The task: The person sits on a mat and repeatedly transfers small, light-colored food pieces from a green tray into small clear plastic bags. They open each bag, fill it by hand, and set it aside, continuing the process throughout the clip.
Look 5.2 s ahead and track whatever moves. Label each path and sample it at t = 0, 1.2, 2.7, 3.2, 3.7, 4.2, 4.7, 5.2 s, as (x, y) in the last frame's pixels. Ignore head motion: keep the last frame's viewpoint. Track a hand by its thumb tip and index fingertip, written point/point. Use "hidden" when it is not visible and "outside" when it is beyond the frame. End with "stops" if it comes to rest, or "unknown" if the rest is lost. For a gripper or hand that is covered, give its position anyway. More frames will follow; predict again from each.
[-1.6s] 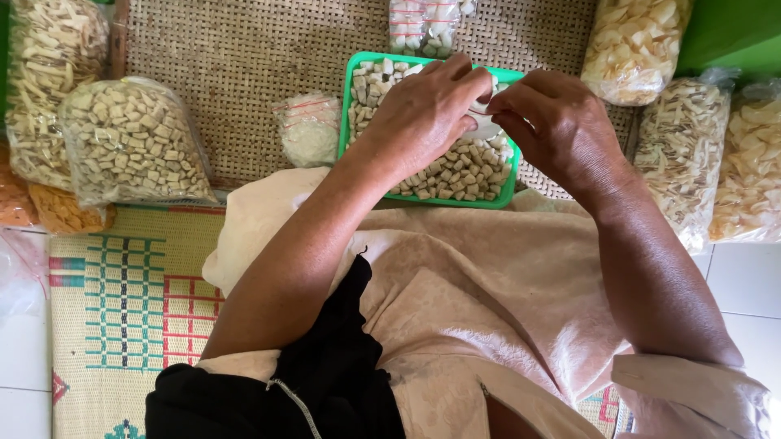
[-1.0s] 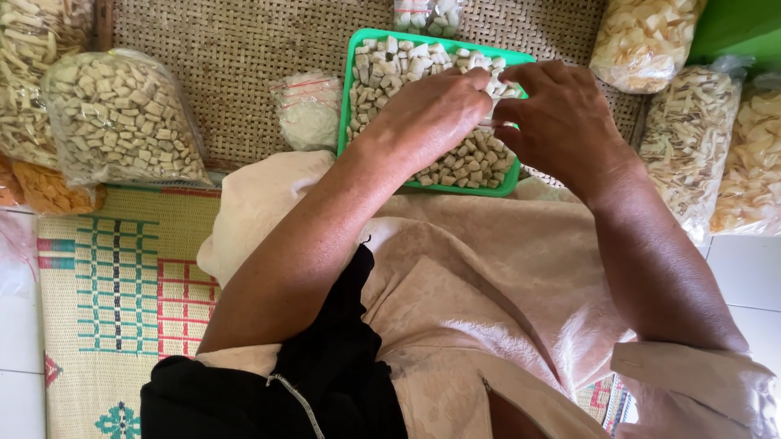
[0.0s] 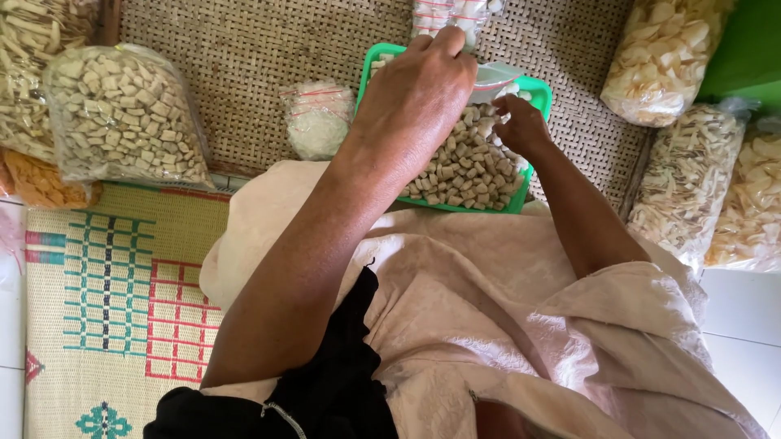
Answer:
small clear zip bag with red stripe: (488, 83) (498, 92) (518, 97) (485, 65) (482, 62) (480, 68) (490, 90) (495, 111)
small pale food piece: hidden hidden hidden hidden hidden hidden (563, 57) (503, 93)
left hand: (428, 106)/(452, 81) (464, 88)/(465, 82) (477, 98)/(486, 105) (423, 74)/(451, 64) (418, 79)/(445, 72) (417, 104)/(453, 56) (443, 88)/(462, 78) (449, 117)/(478, 90)
right hand: (496, 127)/(494, 104) (530, 86)/(524, 71) (507, 124)/(498, 99) (458, 131)/(453, 117) (418, 161)/(413, 157) (436, 147)/(434, 148) (571, 58)/(591, 26) (498, 94)/(510, 88)

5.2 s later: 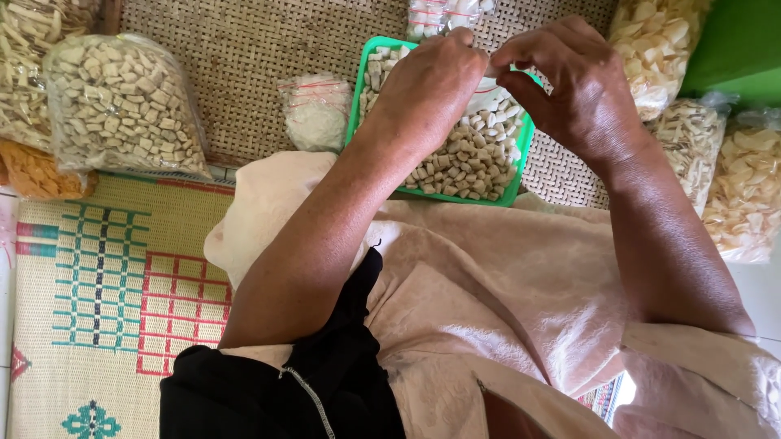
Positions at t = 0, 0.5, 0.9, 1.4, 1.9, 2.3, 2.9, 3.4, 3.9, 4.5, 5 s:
small clear zip bag with red stripe: (486, 93) (479, 101) (474, 106) (472, 101) (471, 103) (470, 109) (467, 98) (469, 69) (456, 55) (455, 59) (471, 66)
left hand: (442, 99)/(470, 73) (448, 94)/(467, 72) (443, 95)/(461, 83) (449, 91)/(466, 74) (440, 94)/(458, 81) (461, 104)/(464, 83) (434, 93)/(453, 79) (434, 64)/(441, 65) (395, 67)/(426, 59) (386, 80)/(426, 61) (426, 59)/(445, 58)
right hand: (489, 71)/(500, 63) (492, 79)/(485, 84) (476, 94)/(476, 89) (477, 91)/(466, 78) (474, 89)/(476, 89) (483, 101)/(463, 94) (465, 98)/(478, 90) (522, 58)/(515, 53) (490, 107)/(490, 101) (482, 126)/(484, 116) (496, 82)/(500, 71)

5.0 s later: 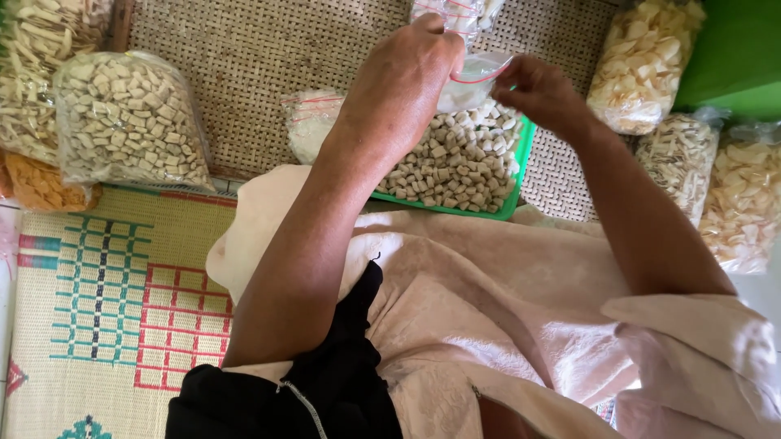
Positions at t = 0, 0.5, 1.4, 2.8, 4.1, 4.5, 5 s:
small clear zip bag with red stripe: (472, 83) (473, 106) (484, 90) (485, 82) (483, 112) (472, 115) (483, 110)
small pale food piece: hidden hidden hidden hidden (510, 87) (485, 95) hidden
left hand: (428, 76)/(447, 75) (437, 92)/(455, 96) (455, 80)/(464, 88) (423, 86)/(454, 76) (446, 99)/(461, 107) (440, 102)/(460, 102) (442, 101)/(463, 99)
right hand: (496, 97)/(499, 86) (505, 78)/(513, 70) (479, 113)/(472, 88) (502, 145)/(497, 142) (523, 85)/(525, 71) (487, 94)/(496, 92) (491, 110)/(498, 81)

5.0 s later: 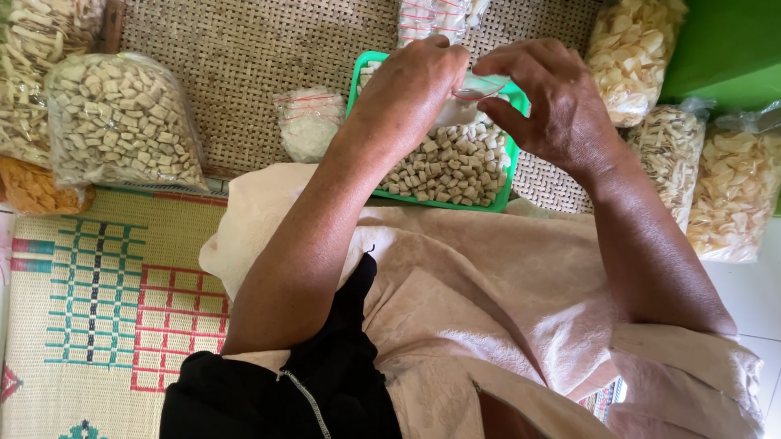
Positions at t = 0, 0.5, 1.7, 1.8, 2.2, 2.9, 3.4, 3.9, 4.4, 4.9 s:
small clear zip bag with red stripe: (469, 100) (475, 88) (466, 71) (467, 71) (464, 74) (460, 76) (471, 94) (471, 90) (493, 83) (479, 84)
left hand: (429, 92)/(448, 90) (427, 87)/(444, 90) (409, 78)/(433, 71) (400, 82)/(432, 74) (403, 84)/(431, 75) (400, 79)/(428, 71) (421, 86)/(443, 88) (439, 86)/(452, 82) (460, 76)/(469, 79) (450, 69)/(458, 71)
right hand: (476, 99)/(481, 70) (473, 99)/(480, 79) (494, 137)/(492, 121) (491, 137)/(489, 121) (491, 134)/(495, 122) (489, 140)/(495, 131) (512, 65)/(531, 42) (484, 84)/(494, 67) (475, 110)/(475, 59) (461, 99)/(460, 68)

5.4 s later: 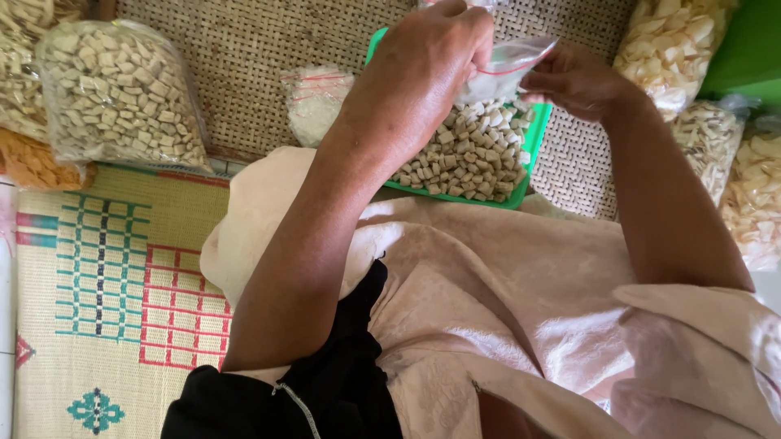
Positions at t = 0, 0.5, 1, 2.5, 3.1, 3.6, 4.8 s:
small clear zip bag with red stripe: (503, 69) (489, 78) (494, 81) (494, 89) (491, 74) (483, 79) (490, 85)
left hand: (453, 58)/(472, 69) (448, 60)/(464, 61) (440, 71)/(464, 73) (471, 80)/(483, 88) (443, 66)/(467, 68) (416, 71)/(453, 66) (463, 79)/(473, 85)
right hand: (519, 85)/(510, 70) (515, 114)/(517, 96) (516, 86)/(530, 76) (505, 100)/(512, 70) (518, 72)/(511, 53) (486, 128)/(481, 116) (512, 86)/(524, 56)

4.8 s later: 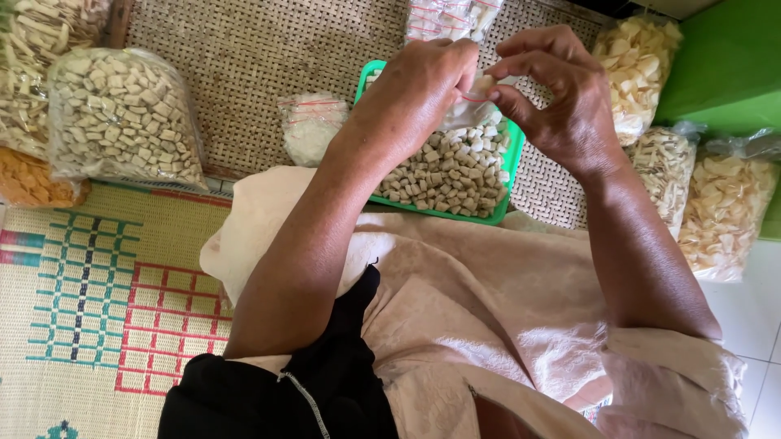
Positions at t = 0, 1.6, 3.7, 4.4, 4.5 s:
small clear zip bag with red stripe: (470, 107) (461, 134) (481, 28) stops
left hand: (445, 90)/(454, 93) (461, 103)/(456, 113) (391, 208)/(407, 181) (307, 144)/(304, 132) (315, 143)/(304, 129)
right hand: (487, 93)/(495, 70) (488, 121)/(485, 112) (500, 43)/(514, 28) unknown

